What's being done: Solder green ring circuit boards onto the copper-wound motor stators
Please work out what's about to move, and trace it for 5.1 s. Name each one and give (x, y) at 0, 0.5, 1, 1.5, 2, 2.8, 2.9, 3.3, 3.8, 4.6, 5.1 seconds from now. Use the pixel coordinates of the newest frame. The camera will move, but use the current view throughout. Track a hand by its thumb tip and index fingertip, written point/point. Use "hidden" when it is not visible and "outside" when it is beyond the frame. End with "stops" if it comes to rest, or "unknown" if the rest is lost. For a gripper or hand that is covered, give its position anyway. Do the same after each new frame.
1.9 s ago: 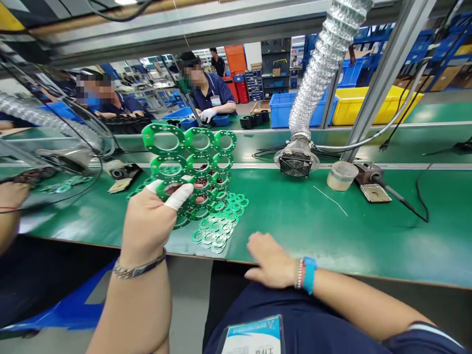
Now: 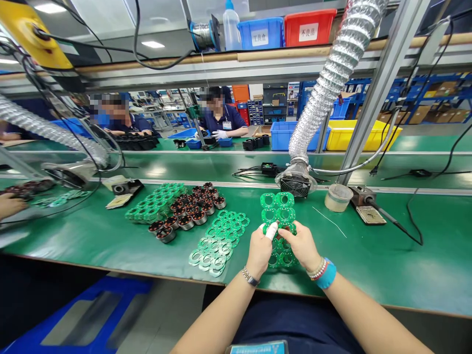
green panel of ring circuit boards: (279, 228) (278, 224) (283, 229) (294, 238) (290, 235) (292, 220) (293, 219) (286, 219) (288, 221) (285, 218) (286, 225)
left hand: (277, 223)/(279, 227) (273, 216)/(275, 217) (283, 224)/(287, 223) (295, 243)/(292, 238) (280, 241)/(276, 232) (298, 221)/(292, 223) (296, 220)/(291, 223) (294, 221)/(289, 221) (287, 222)/(281, 225) (286, 223)/(281, 221) (285, 228)/(282, 227)
right hand: (280, 229)/(281, 229) (285, 221)/(283, 222) (283, 228)/(282, 214) (322, 224)/(319, 216) (302, 237)/(298, 230) (307, 219)/(304, 215) (308, 216)/(305, 213) (305, 217)/(299, 206) (292, 224)/(291, 221) (288, 225)/(284, 220) (289, 227)/(289, 228)

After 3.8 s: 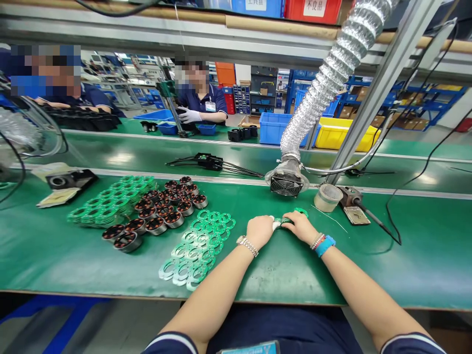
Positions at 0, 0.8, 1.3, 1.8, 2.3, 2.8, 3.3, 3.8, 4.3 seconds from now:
green panel of ring circuit boards: (279, 223) (277, 221) (278, 228) (280, 211) (281, 213) (274, 208) (288, 211) (284, 211) (292, 217)
green panel of ring circuit boards: (198, 248) (198, 248) (198, 248) (198, 248) (198, 248) (198, 248) (198, 248) (198, 248) (217, 242)
left hand: (277, 223)/(270, 226) (276, 224)/(269, 222) (274, 230)/(271, 228) (278, 210)/(277, 214) (279, 219)/(280, 211) (269, 210)/(268, 208) (281, 214)/(276, 200) (279, 224)/(273, 205) (205, 244)/(197, 232)
right hand: (281, 225)/(280, 221) (278, 226)/(273, 221) (279, 229)/(278, 229) (311, 216)/(309, 212) (281, 217)/(279, 210) (274, 207)/(276, 208) (293, 209)/(292, 201) (289, 212)/(288, 203) (234, 245)/(231, 239)

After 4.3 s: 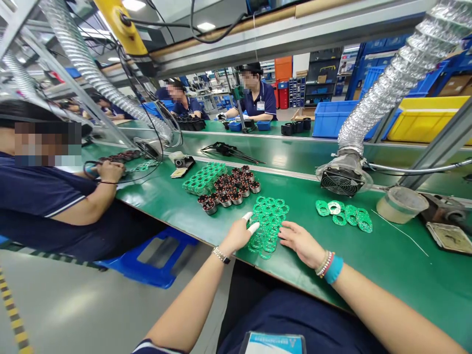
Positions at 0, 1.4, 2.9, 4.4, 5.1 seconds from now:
green panel of ring circuit boards: (266, 225) (294, 236) (297, 230) (308, 249) (307, 244)
left hand: (258, 224)/(252, 213) (281, 238)/(284, 225) (297, 225)/(298, 223) (305, 255)/(305, 244) (311, 255)/(307, 241)
right hand: (282, 231)/(279, 225) (310, 246)/(311, 245) (299, 233)/(301, 233) (326, 252)/(323, 246) (322, 249)/(318, 246)

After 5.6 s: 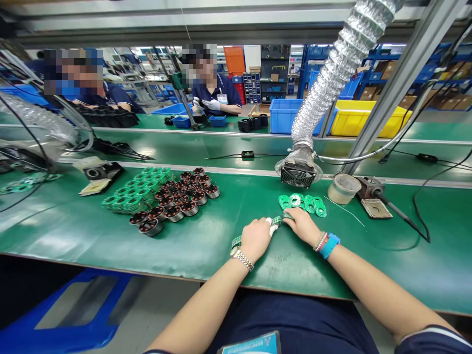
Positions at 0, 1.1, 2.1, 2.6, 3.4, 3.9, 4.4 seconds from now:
green panel of ring circuit boards: (270, 225) (268, 233) (274, 236) (283, 234) (274, 237) (277, 233) (288, 203)
left hand: (276, 227)/(269, 228) (276, 230)/(271, 230) (269, 238)/(269, 233) (285, 238)/(284, 231) (274, 242)/(274, 232) (273, 234)/(273, 228) (284, 202)/(287, 201)
right hand: (283, 219)/(280, 215) (289, 224)/(285, 219) (279, 241)/(278, 232) (305, 224)/(302, 220) (277, 241)/(275, 234) (279, 235)/(279, 233) (290, 202)/(288, 197)

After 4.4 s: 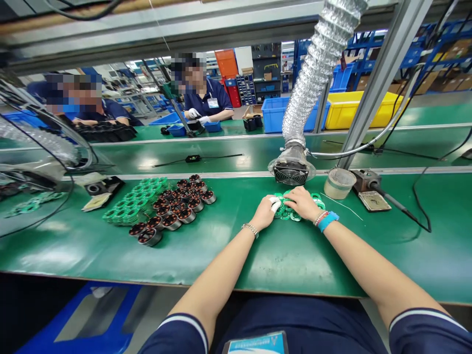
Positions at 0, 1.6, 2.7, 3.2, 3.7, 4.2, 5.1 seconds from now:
copper-wound motor stator: hidden hidden (245, 248) (245, 250) (246, 264) (245, 271) (261, 266)
green ring circuit board: hidden hidden hidden (302, 227) (288, 250) (289, 252) (286, 260)
soldering iron: (390, 198) (391, 195) (352, 230) (308, 235) (295, 255) (295, 259) (294, 261)
left hand: (279, 203)/(282, 201) (224, 199)/(219, 190) (250, 256)/(247, 236) (250, 265)/(244, 238) (235, 289)/(237, 243) (244, 283)/(258, 255) (272, 280)/(264, 254)
right hand: (285, 201)/(283, 197) (384, 192)/(389, 191) (335, 220)/(330, 213) (300, 234)/(295, 220) (288, 258)/(283, 243) (292, 259)/(282, 250) (281, 261)/(280, 249)

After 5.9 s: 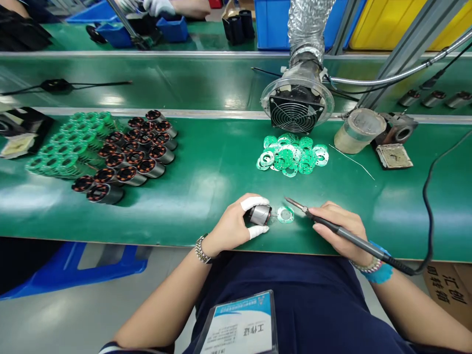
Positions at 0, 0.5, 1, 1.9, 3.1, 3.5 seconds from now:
green ring circuit board: (285, 214) (285, 214) (285, 214) (285, 214) (295, 213) (292, 210)
soldering iron: (339, 230) (337, 226) (336, 225) (338, 226) (324, 220) (326, 214)
right hand: (316, 226)/(309, 213) (311, 223)/(306, 220) (310, 223)/(304, 220) (311, 222)/(305, 219) (299, 212)/(301, 202) (297, 206)/(303, 190)

